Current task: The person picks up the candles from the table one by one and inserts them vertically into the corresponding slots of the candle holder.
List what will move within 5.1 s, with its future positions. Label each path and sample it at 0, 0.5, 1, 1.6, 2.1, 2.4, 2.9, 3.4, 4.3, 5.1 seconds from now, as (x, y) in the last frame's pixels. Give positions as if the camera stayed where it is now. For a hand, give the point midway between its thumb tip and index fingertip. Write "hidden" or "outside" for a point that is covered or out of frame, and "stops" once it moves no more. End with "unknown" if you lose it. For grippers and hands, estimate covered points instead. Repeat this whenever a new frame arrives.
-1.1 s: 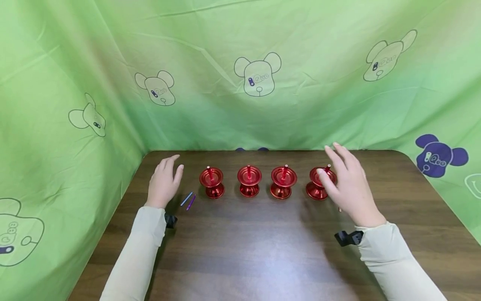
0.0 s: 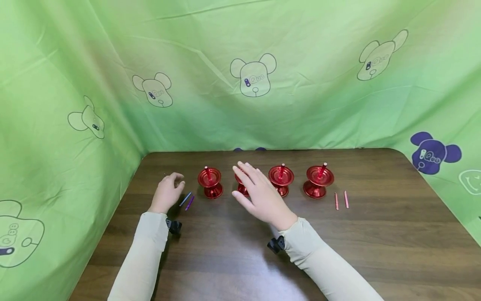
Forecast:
blue candle: (185, 199) (185, 199) hidden hidden hidden hidden hidden (189, 185) (193, 169) (201, 159)
left hand: (196, 179) (200, 186) (203, 192) (201, 194) (199, 193) (199, 191) (200, 183) (202, 177) (205, 162) (210, 152)
right hand: (246, 180) (229, 186) (223, 187) stops

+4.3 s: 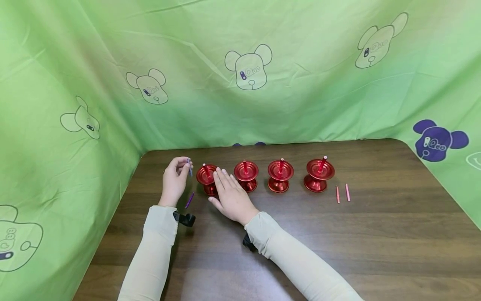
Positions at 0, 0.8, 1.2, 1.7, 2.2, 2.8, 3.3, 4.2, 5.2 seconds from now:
blue candle: (191, 170) (198, 159) (202, 159) stops
left hand: (202, 162) (207, 151) (211, 151) (213, 152) (215, 154) stops

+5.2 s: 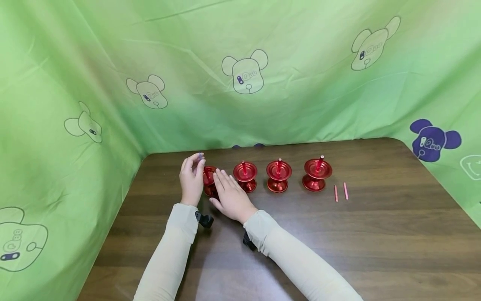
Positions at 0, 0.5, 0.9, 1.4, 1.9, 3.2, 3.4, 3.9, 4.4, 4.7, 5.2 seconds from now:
left hand: (216, 157) (212, 157) (200, 164) (205, 184) (206, 193) (207, 195) (206, 194) (204, 194) (207, 191) (208, 189) (209, 186)

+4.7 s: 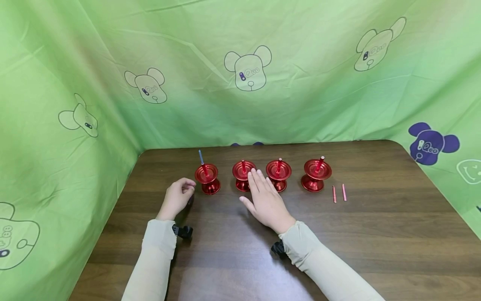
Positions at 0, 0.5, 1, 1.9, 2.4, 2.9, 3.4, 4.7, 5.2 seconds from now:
purple candle: hidden (194, 195) (200, 192) (218, 179) (226, 170) (233, 163) (240, 155) (243, 157) (243, 157)
left hand: (206, 187) (207, 184) (213, 181) (230, 169) (238, 160) (244, 152) (250, 145) (256, 150) (256, 151)

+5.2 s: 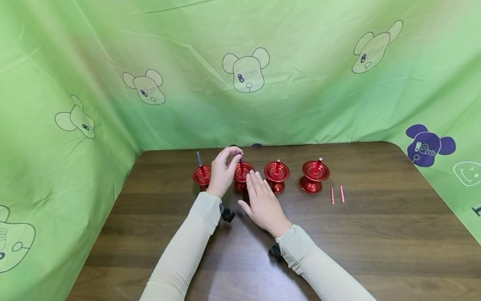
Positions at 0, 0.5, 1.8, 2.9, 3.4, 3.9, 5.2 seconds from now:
left hand: (254, 153) (254, 152) (248, 160) (284, 183) (293, 190) (292, 190) unknown

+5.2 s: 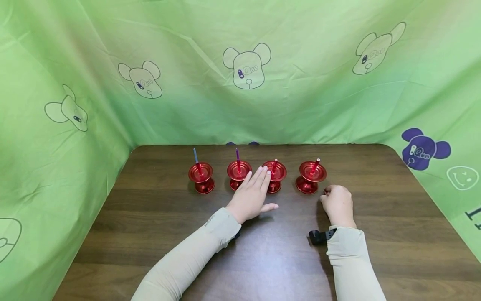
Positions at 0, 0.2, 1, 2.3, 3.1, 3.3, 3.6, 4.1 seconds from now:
coral-red candle: hidden hidden hidden (320, 189) (306, 183) (301, 180) (296, 176) (289, 167)
right hand: (337, 197) (337, 197) (339, 195) (333, 182) (317, 175) (313, 173) (310, 169) (303, 159)

